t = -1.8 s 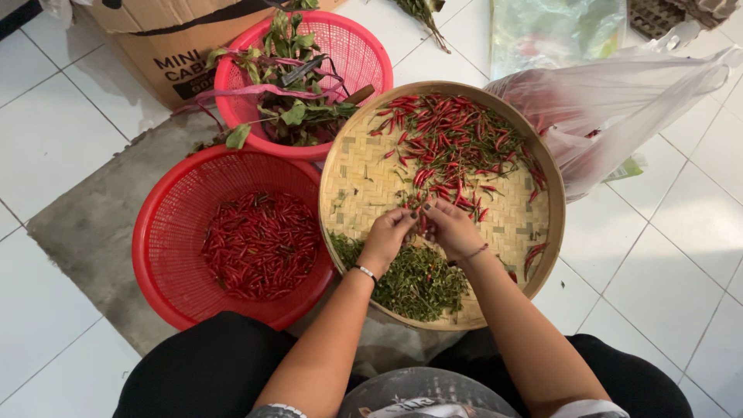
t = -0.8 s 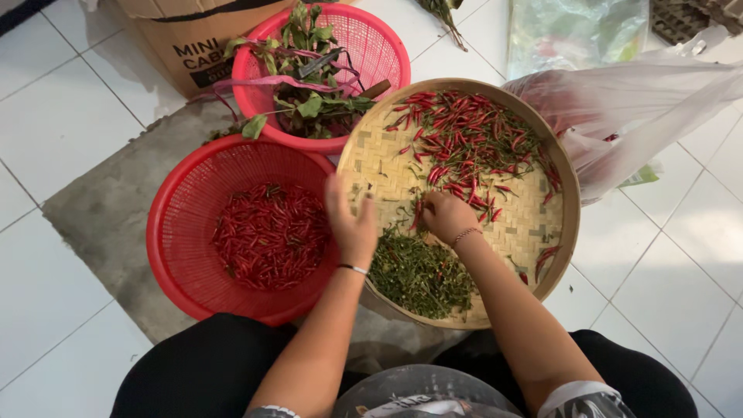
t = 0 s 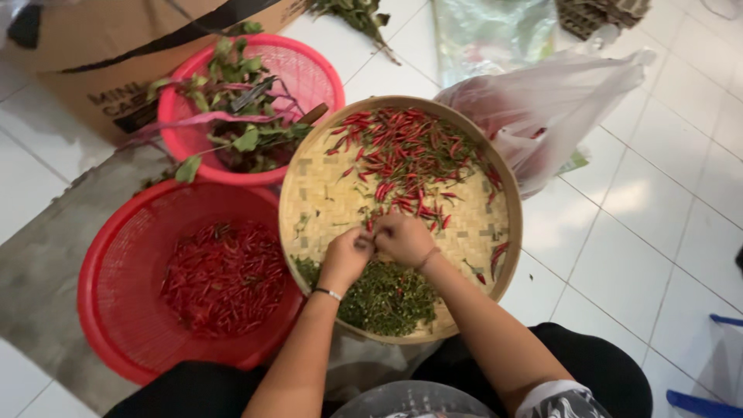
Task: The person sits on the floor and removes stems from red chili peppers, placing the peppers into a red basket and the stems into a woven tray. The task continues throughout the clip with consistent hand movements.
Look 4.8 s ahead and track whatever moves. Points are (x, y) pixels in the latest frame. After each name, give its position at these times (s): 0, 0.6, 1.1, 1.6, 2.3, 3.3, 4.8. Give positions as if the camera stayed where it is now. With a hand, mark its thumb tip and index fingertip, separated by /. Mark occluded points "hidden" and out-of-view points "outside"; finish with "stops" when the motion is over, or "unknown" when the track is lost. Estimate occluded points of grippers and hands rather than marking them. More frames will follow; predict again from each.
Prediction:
long curved red chili pepper: hidden (363, 212) (358, 224) (352, 229) hidden hidden hidden
left hand: (372, 244)/(372, 239) (346, 228)/(345, 224) (355, 226)/(362, 234) (350, 227)/(354, 230) (382, 240)/(382, 238) (378, 245)/(386, 243) (368, 233)/(384, 238)
right hand: (380, 235)/(380, 231) (385, 222)/(386, 217) (383, 260)/(377, 259) (413, 235)/(410, 228) (424, 226)/(420, 221) (406, 235)/(406, 231) (423, 239)/(423, 233)

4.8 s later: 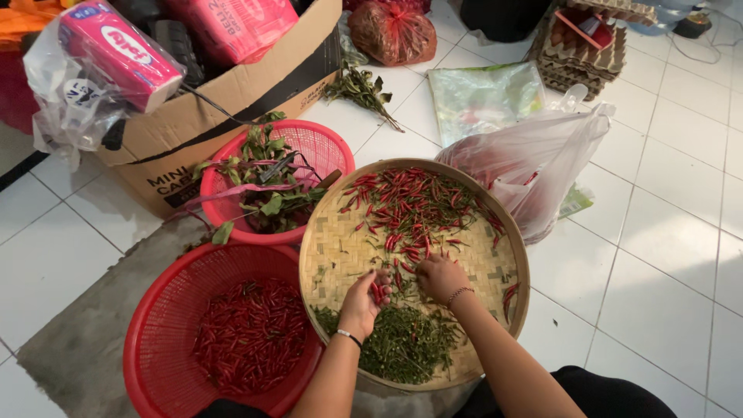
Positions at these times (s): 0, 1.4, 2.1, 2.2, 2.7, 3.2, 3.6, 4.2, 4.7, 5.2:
red chili pepper: hidden hidden hidden hidden hidden (417, 253) (406, 262) (365, 276) hidden hidden
left hand: (370, 270)/(384, 274) (379, 276)/(383, 275) (397, 281)/(398, 282) (393, 282)/(397, 282) (278, 284)/(238, 303) (400, 265)/(394, 250) (402, 259)/(405, 257) (362, 263)/(368, 262) (391, 269)/(393, 268) (375, 268)/(383, 275)
right hand: (423, 273)/(423, 267) (406, 264)/(416, 264) (403, 269)/(403, 275) (404, 270)/(403, 275) (431, 264)/(427, 254) (429, 247)/(421, 250) (415, 264)/(413, 271) (447, 252)/(450, 252) (414, 275)/(410, 270) (441, 274)/(440, 267)

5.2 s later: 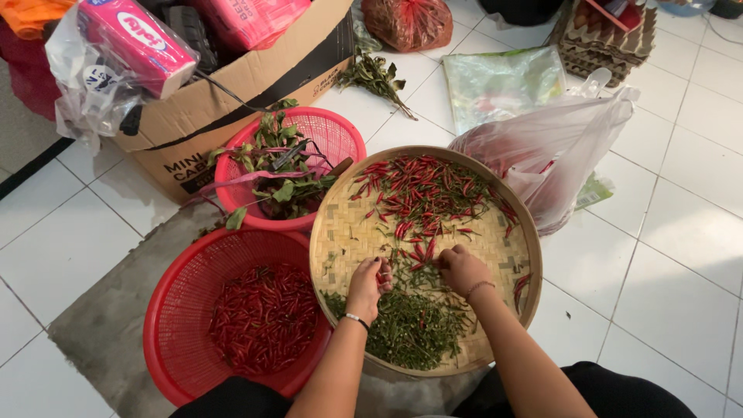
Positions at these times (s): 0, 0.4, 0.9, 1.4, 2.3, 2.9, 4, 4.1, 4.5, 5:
left hand: (376, 259)/(385, 266) (394, 265)/(398, 266) (378, 250)/(380, 254) (372, 253)/(380, 254) (402, 269)/(407, 266) (315, 257)/(319, 255) (357, 253)/(364, 253) (358, 249)/(366, 252) (389, 261)/(394, 263) (287, 252)/(289, 250)
right hand: (443, 268)/(442, 260) (423, 259)/(427, 256) (429, 265)/(433, 262) (425, 258)/(425, 254) (407, 257)/(408, 258) (385, 239)/(386, 240) (371, 264)/(371, 261) (380, 260)/(378, 258) (399, 254)/(397, 254) (417, 274)/(418, 271)

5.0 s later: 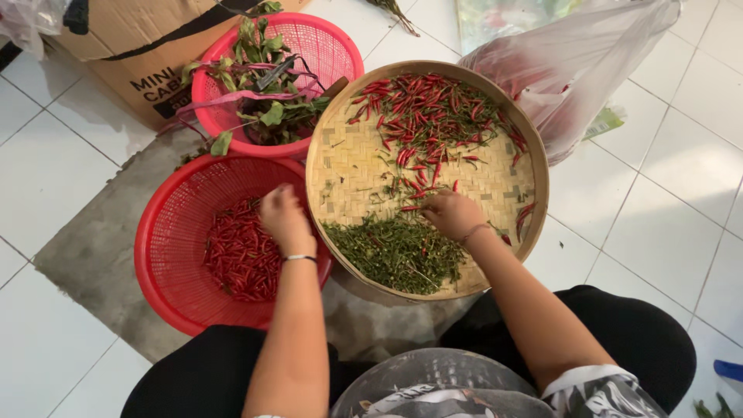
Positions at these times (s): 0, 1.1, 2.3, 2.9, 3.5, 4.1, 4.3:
red chili pepper: hidden hidden hidden (407, 199) (386, 208) (295, 203) hidden
left hand: (288, 190)/(289, 188) (276, 195)/(246, 189) (414, 221)/(413, 220) (387, 211)/(390, 205) (378, 199)/(376, 200) (287, 190)/(287, 192) (274, 192)/(243, 190)
right hand: (426, 214)/(426, 211) (456, 189)/(461, 192) (423, 210)/(420, 214) (417, 200)/(419, 198) (395, 209)/(397, 209) (408, 204)/(406, 203) (411, 190)/(413, 187)

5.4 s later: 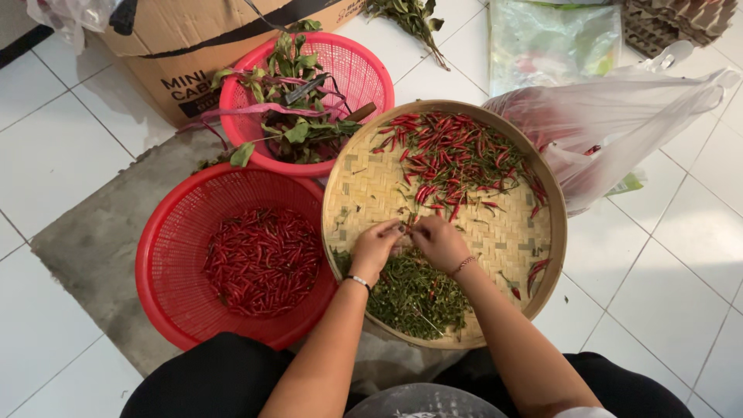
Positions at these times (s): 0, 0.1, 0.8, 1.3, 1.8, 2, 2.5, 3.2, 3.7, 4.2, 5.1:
left hand: (398, 230)/(401, 222) (401, 230)/(404, 226) (348, 210)/(335, 194) (416, 234)/(419, 231) (409, 237)/(412, 236) (415, 238)/(417, 238) (413, 231)/(415, 230) (413, 226)/(415, 228) (410, 227)/(417, 226) (416, 222)/(419, 222) (421, 228)/(421, 230)
right hand: (414, 233)/(417, 236) (410, 239)/(411, 242) (425, 223)/(424, 219) (425, 235)/(424, 232) (422, 239)/(421, 239) (431, 237)/(431, 240) (433, 240)/(431, 241) (425, 239)/(424, 234) (467, 214)/(461, 210) (425, 252)/(431, 253) (435, 236)/(437, 234)

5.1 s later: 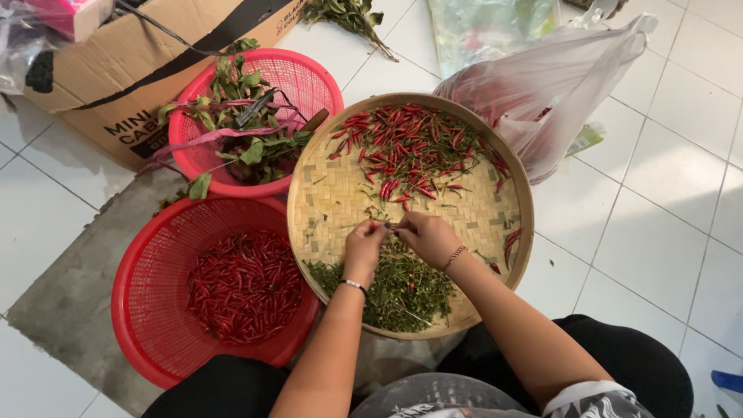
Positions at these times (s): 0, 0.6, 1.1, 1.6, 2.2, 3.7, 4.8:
red chili pepper: (384, 225) (258, 234) hidden hidden hidden hidden hidden
left hand: (388, 227)/(390, 229) (250, 231)/(250, 230) (384, 227)/(379, 214) (378, 239)/(381, 236) (353, 223)/(357, 220) (353, 224)/(357, 221) (325, 237)/(326, 236)
right hand: (401, 234)/(403, 231) (401, 200)/(405, 195) (400, 216)/(396, 191) (398, 229)/(393, 216) (395, 197)/(398, 200) (382, 211)/(385, 210) (360, 251)/(360, 249)

